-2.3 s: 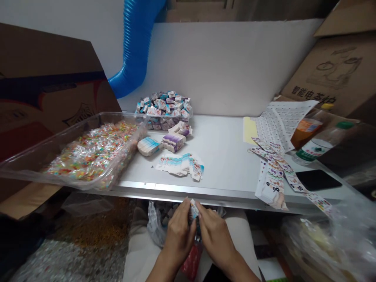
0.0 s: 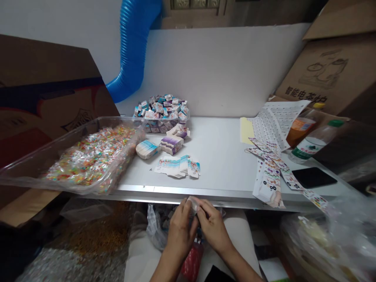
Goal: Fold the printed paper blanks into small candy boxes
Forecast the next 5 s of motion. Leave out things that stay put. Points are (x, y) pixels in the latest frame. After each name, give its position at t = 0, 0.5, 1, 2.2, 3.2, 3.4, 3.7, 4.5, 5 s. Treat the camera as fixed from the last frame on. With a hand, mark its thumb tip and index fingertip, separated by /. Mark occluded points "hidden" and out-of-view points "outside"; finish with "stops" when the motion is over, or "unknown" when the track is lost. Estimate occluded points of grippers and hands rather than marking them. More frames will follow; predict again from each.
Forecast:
blue and white paper box blank: hidden hidden (194, 169) (194, 199) (193, 205) (190, 208) (189, 209) (184, 236) hidden
clear plastic bag of folded boxes: (156, 226) (156, 226) (156, 226) (156, 226) (156, 226) (156, 226) (156, 226) (156, 226) (145, 223)
left hand: (193, 216)/(193, 200) (190, 219)/(187, 200) (189, 218)/(187, 199) (188, 206)/(188, 187) (190, 215)/(190, 201) (190, 217)/(189, 201) (188, 218)/(186, 200) (181, 220)/(179, 203) (151, 242)/(156, 239)
right hand: (196, 207)/(190, 199) (196, 210)/(188, 202) (198, 221)/(188, 203) (196, 196)/(194, 202) (193, 206)/(188, 203) (193, 207)/(187, 200) (194, 209)/(187, 201) (187, 217)/(185, 203) (196, 180)/(197, 165)

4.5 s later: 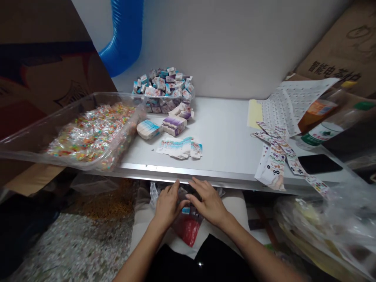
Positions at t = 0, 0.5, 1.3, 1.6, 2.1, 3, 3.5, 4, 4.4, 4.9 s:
blue and white paper box blank: (197, 150) (198, 149) (194, 166) (199, 180) (197, 181) (191, 186) (190, 190) hidden hidden hidden
blue and white paper box blank: hidden hidden hidden hidden hidden hidden (198, 150) (197, 151) (198, 158) (197, 174)
left hand: (183, 196)/(181, 182) (155, 213)/(160, 210) (191, 180)/(185, 162) (192, 188)/(197, 173) (194, 191)/(196, 177) (191, 194)/(188, 176) (189, 196)/(189, 177) (189, 196)/(187, 181) (191, 189)/(192, 179) (192, 180)/(192, 162)
right hand: (189, 194)/(187, 181) (199, 161)/(201, 146) (205, 162)/(203, 165) (199, 179)/(196, 176) (200, 179)/(197, 181) (196, 191)/(189, 179) (194, 197)/(185, 184) (197, 159)/(196, 148) (200, 164)/(201, 163) (200, 173)/(198, 178)

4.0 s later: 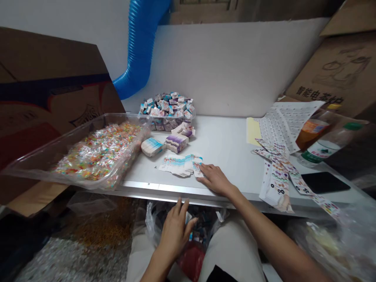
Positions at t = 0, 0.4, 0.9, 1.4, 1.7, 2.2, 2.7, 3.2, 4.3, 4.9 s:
blue and white paper box blank: (199, 169) (200, 177) (200, 194) (199, 207) (201, 202) (197, 206) (196, 203) (193, 207) hidden hidden
blue and white paper box blank: hidden hidden (199, 176) (199, 176) (199, 176) (199, 176) (199, 176) (199, 176) (200, 173) (198, 203)
left hand: (192, 219)/(190, 201) (194, 211)/(194, 199) (194, 201)/(194, 181) (188, 217)/(193, 198) (189, 215)/(197, 197) (192, 218)/(195, 201) (192, 214)/(194, 200) (192, 217)/(192, 201) (191, 221)/(186, 202) (191, 209)/(197, 196)
right hand: (199, 178)/(197, 166) (202, 183)/(203, 182) (202, 193)/(200, 198) (202, 207)/(203, 210) (201, 202)/(199, 205) (199, 202)/(198, 207) (197, 204)/(191, 201) (198, 205)/(192, 197) (203, 180)/(199, 172) (203, 202)/(206, 207)

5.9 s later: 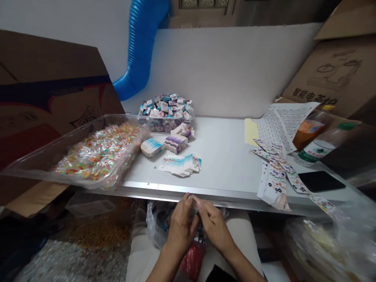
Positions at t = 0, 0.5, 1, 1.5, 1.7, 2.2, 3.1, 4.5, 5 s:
blue and white paper box blank: (194, 204) (189, 208) (190, 214) hidden hidden hidden hidden hidden hidden
blue and white paper box blank: hidden hidden (196, 164) (197, 171) (194, 194) (196, 197) (189, 204) (186, 210) hidden
blue and white paper box blank: hidden hidden hidden hidden hidden hidden hidden (195, 163) (192, 197)
left hand: (194, 215)/(194, 197) (189, 216)/(187, 196) (190, 221)/(189, 202) (190, 204)/(181, 186) (190, 200)/(190, 182) (190, 209)/(192, 193) (190, 210)/(186, 191) (188, 215)/(185, 199) (187, 205)/(184, 186)
right hand: (197, 205)/(190, 195) (198, 218)/(188, 200) (195, 183)/(194, 173) (204, 176)/(198, 170) (197, 191)/(192, 192) (199, 197)/(197, 200) (194, 201)/(188, 193) (198, 169)/(196, 167) (199, 192)/(195, 197)

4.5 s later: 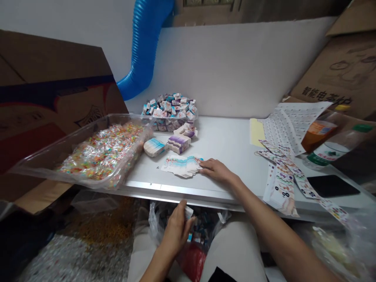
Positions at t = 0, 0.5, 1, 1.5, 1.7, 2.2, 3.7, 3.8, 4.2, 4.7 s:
blue and white paper box blank: (199, 164) (195, 199) (199, 204) (197, 203) (199, 205) (195, 210) hidden hidden hidden hidden
blue and white paper box blank: hidden hidden hidden hidden hidden hidden (199, 167) (199, 164) (198, 193) (199, 202)
left hand: (191, 218)/(187, 201) (190, 207)/(187, 189) (191, 215)/(195, 199) (195, 215)/(196, 200) (195, 218)/(197, 203) (195, 220)/(193, 200) (190, 217)/(188, 201) (190, 212)/(189, 198) (194, 200)/(194, 181) (193, 213)/(198, 196)
right hand: (201, 170)/(199, 168) (202, 195)/(199, 200) (203, 204)/(201, 207) (203, 210)/(195, 203) (201, 208)/(197, 206) (200, 207)/(194, 197) (201, 173)/(196, 165) (204, 169)/(199, 166) (202, 192)/(198, 195) (204, 205)/(202, 206)

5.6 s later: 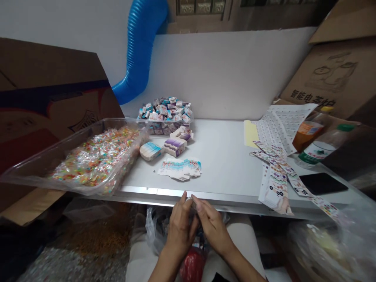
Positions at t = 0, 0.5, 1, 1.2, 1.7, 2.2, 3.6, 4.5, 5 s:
blue and white paper box blank: (192, 204) (190, 211) (187, 218) (184, 218) hidden hidden hidden hidden hidden
blue and white paper box blank: hidden hidden (195, 168) (195, 168) (189, 204) (193, 209) (187, 212) hidden hidden
left hand: (192, 216)/(192, 199) (190, 218)/(189, 199) (188, 231)/(191, 213) (186, 228)/(187, 211) (190, 213)/(181, 193) (187, 217)/(191, 202) (187, 220)/(186, 201) (187, 221)/(185, 205) (181, 213)/(181, 202)
right hand: (196, 205)/(189, 196) (198, 219)/(191, 200) (197, 183)/(196, 170) (196, 177)/(192, 166) (196, 199)/(192, 204) (198, 207)/(200, 211) (196, 218)/(185, 203) (197, 175)/(193, 172) (195, 171)/(195, 171)

